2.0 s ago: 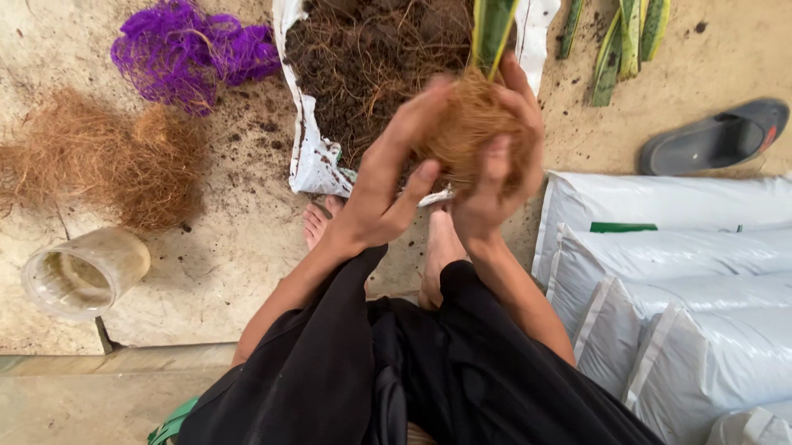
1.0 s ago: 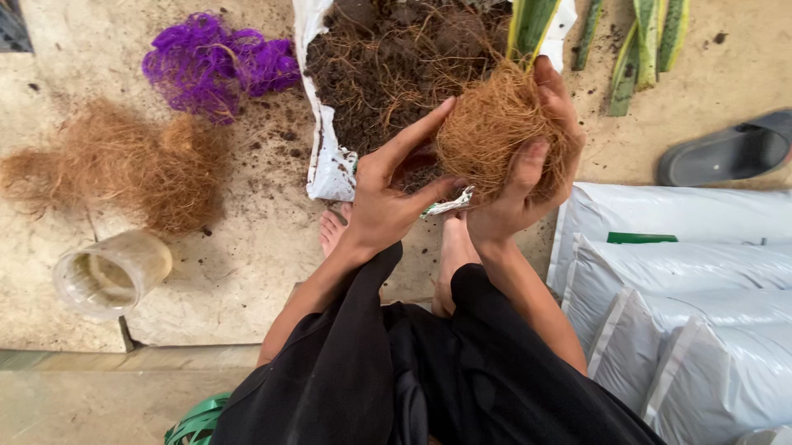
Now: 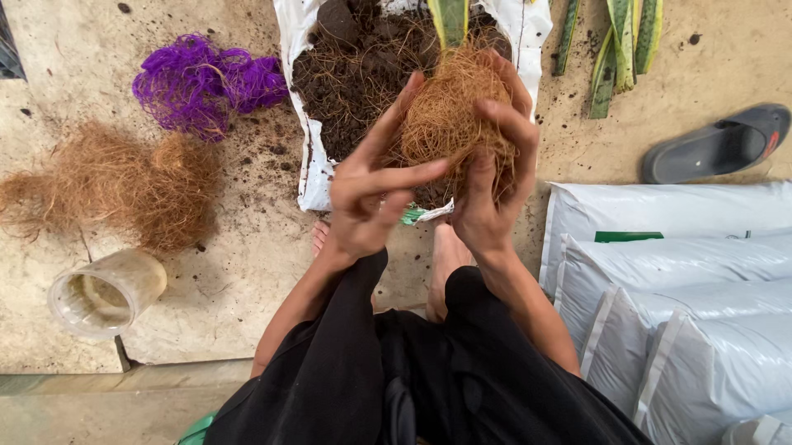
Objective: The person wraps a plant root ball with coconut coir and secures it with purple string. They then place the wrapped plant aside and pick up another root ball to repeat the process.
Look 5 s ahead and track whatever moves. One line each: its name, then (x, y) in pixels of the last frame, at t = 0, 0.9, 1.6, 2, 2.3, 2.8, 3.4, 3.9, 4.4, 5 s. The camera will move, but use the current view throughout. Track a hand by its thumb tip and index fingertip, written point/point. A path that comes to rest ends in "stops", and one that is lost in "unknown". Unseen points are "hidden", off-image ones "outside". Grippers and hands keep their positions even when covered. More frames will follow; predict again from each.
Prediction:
coir-wrapped root ball with snake plant leaf: (458, 121) (420, 128) (420, 125) (402, 115) stops
left hand: (420, 190)/(427, 154) (425, 158)/(402, 105) (415, 168)/(403, 114) (412, 171)/(403, 124) (406, 179)/(401, 137) (415, 193)/(408, 186) (328, 132)/(313, 118) (297, 136)/(266, 115) (290, 126)/(279, 110) (286, 126)/(272, 116)
right hand: (483, 145)/(487, 108) (421, 165)/(425, 124) (413, 168)/(418, 135) (414, 177)/(409, 126) (418, 172)/(422, 148) (416, 173)/(417, 160) (399, 183)/(396, 172) (328, 147)/(325, 124) (313, 129)/(304, 104) (293, 103)/(292, 94)

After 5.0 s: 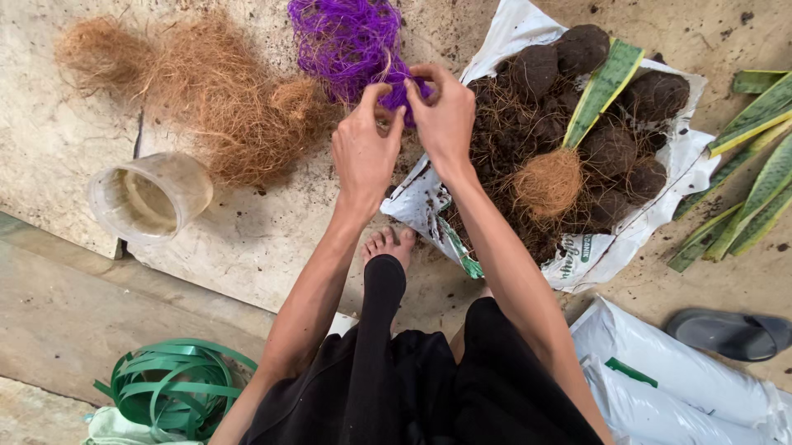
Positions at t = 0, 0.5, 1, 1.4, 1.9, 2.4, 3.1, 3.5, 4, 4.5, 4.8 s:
length of purple string: (398, 94) (402, 87) (438, 105) (446, 132) (462, 144) (506, 166) (518, 199) (559, 195) (582, 259) (582, 252) (582, 246)
left hand: (397, 111)/(387, 91) (404, 106)/(353, 50) (411, 120)/(406, 93) (438, 154)/(443, 133) (447, 170)/(456, 150) (482, 179)/(489, 163) (409, 129)/(403, 174) (435, 116)/(431, 98) (553, 269)/(546, 247) (554, 249)/(555, 241) (544, 225)/(533, 222)
right hand: (410, 83)/(412, 71) (424, 91)/(424, 67) (541, 120)/(532, 112) (466, 204)/(494, 137) (515, 218)/(532, 190) (570, 225)/(568, 215) (720, 293)/(650, 306) (766, 338)/(708, 331) (658, 309)/(619, 303) (644, 282)/(607, 274) (648, 299)/(614, 292)

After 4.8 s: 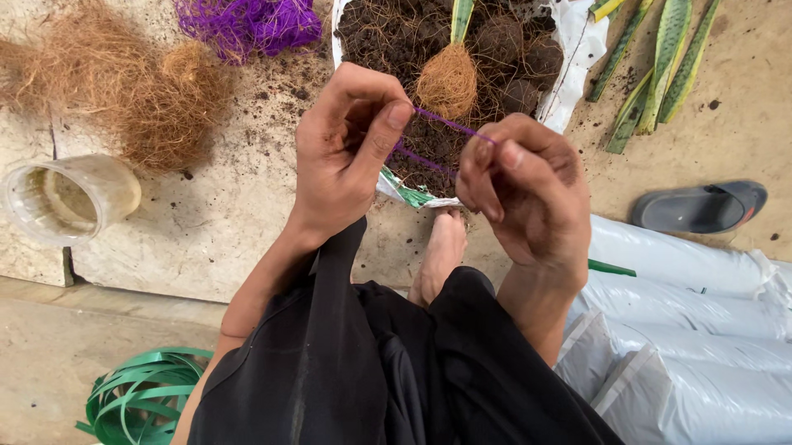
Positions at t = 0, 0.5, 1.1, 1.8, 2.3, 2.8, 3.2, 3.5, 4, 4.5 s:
length of purple string: (439, 124) (457, 114) (442, 112) (519, 113) (519, 129) (484, 110) (489, 127) (501, 132) (491, 122) (476, 128)
left hand: (400, 114)/(395, 117) (370, 95)/(364, 102) (355, 100)/(356, 107) (484, 135)/(490, 98) (486, 155)/(497, 124) (460, 135)/(461, 117) (468, 154)/(468, 131) (474, 155)/(471, 139) (466, 141)/(463, 129) (465, 149)/(460, 140)
right hand: (509, 154)/(486, 163) (564, 145)/(547, 131) (593, 127)/(574, 105) (553, 138)/(572, 101) (602, 109)/(618, 63) (470, 151)/(489, 128) (493, 145)/(506, 133) (518, 140)/(513, 134) (476, 148)/(496, 134) (488, 151)/(493, 149)

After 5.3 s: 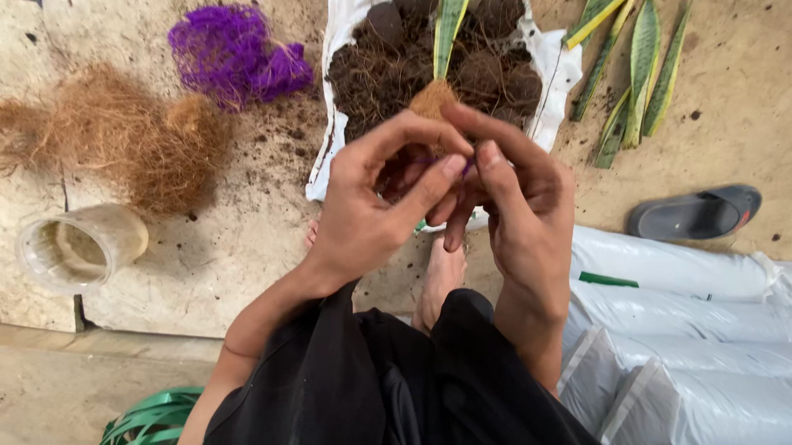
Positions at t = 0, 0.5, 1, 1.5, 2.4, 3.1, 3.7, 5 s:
length of purple string: (465, 166) (442, 135) (505, 116) (536, 145) (527, 173) (525, 166) (553, 142) (521, 166)
left hand: (451, 168)/(456, 150) (434, 132)/(439, 120) (470, 139)/(450, 101) (397, 109)/(405, 118) (458, 187)/(461, 204) (339, 168)/(343, 165) (479, 207)/(479, 118) (432, 165)/(411, 116)
right hand: (483, 160)/(460, 123) (485, 135)/(500, 98) (593, 130)/(590, 119) outside/(760, 163) (783, 168)/(736, 144) outside outside outside/(790, 179)

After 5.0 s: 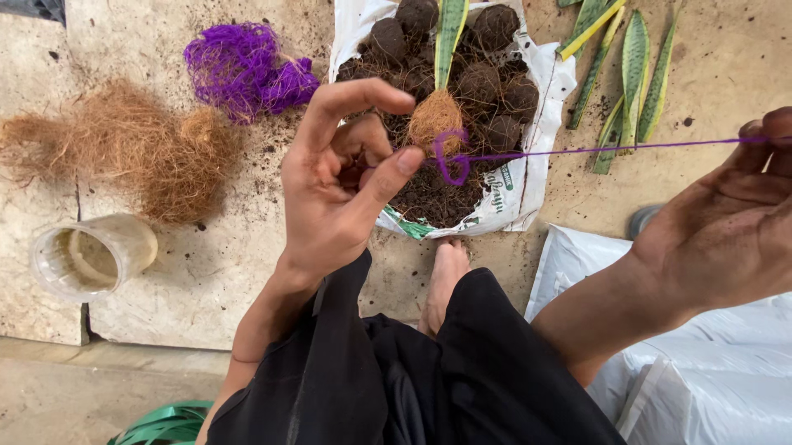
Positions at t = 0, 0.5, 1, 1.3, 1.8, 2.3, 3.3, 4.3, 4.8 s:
coir-wrapped root ball with snake plant leaf: (437, 122) (437, 122) (437, 122) (437, 122) (437, 122) (436, 105) (458, 69) (488, 125) (468, 132)
length of purple string: (507, 155) (477, 134) (426, 155) (462, 137) (420, 130) (371, 135) (430, 177) (472, 135) (455, 139)
left hand: (418, 154)/(395, 107) (378, 109)/(372, 84) (467, 212)/(477, 202) (399, 135)/(402, 137) (412, 137)/(432, 107) (456, 114)/(410, 82) (457, 100)/(415, 32) (415, 155)/(457, 91) (429, 163)/(463, 118)
right hand: outside/(775, 158) outside/(775, 139) (556, 187)/(563, 165) (536, 132)/(566, 138) (509, 145)/(517, 143) (467, 165)/(482, 152) (469, 219)/(480, 216) (580, 92)/(600, 105) (545, 120)/(547, 133)

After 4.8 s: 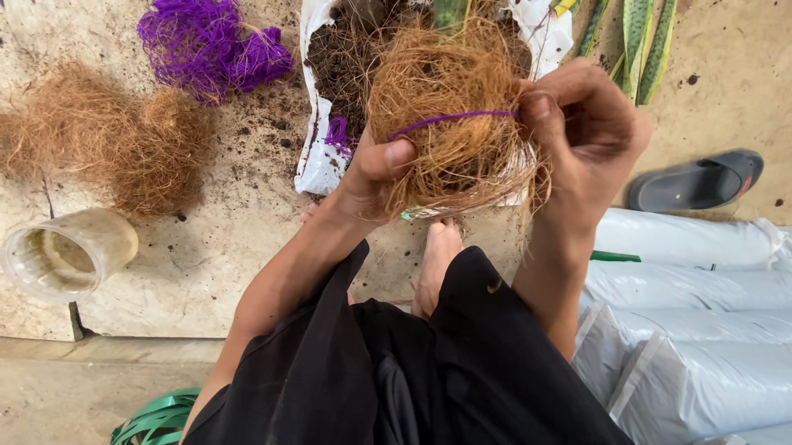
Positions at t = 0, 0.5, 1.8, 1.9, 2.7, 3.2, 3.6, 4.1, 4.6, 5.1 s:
coir-wrapped root ball with snake plant leaf: (448, 114) (441, 92) (435, 120) (436, 116) (422, 112) (425, 105) (429, 110) (430, 74) (396, 62) (382, 66)
length of purple string: (439, 119) (475, 141) (450, 172) (451, 164) (445, 158) (446, 142) (454, 158) (452, 91) (433, 153) (413, 142)
left hand: (411, 148)/(449, 94) (427, 132)/(448, 71) (399, 163)/(448, 124) (399, 164)/(446, 127) (396, 158)/(437, 102) (418, 143)/(436, 109) (415, 160)/(443, 104) (403, 112)/(410, 149) (397, 131)/(328, 74) (302, 106)/(307, 35)
right hand: (536, 95)/(540, 110) (616, 174)/(640, 180) (541, 97)/(523, 128) (544, 92)/(518, 124) (502, 68)/(493, 109) (481, 69)/(469, 73) (506, 89)/(481, 85) (455, 154)/(447, 138) (454, 154)/(459, 166) (435, 145)/(437, 148)

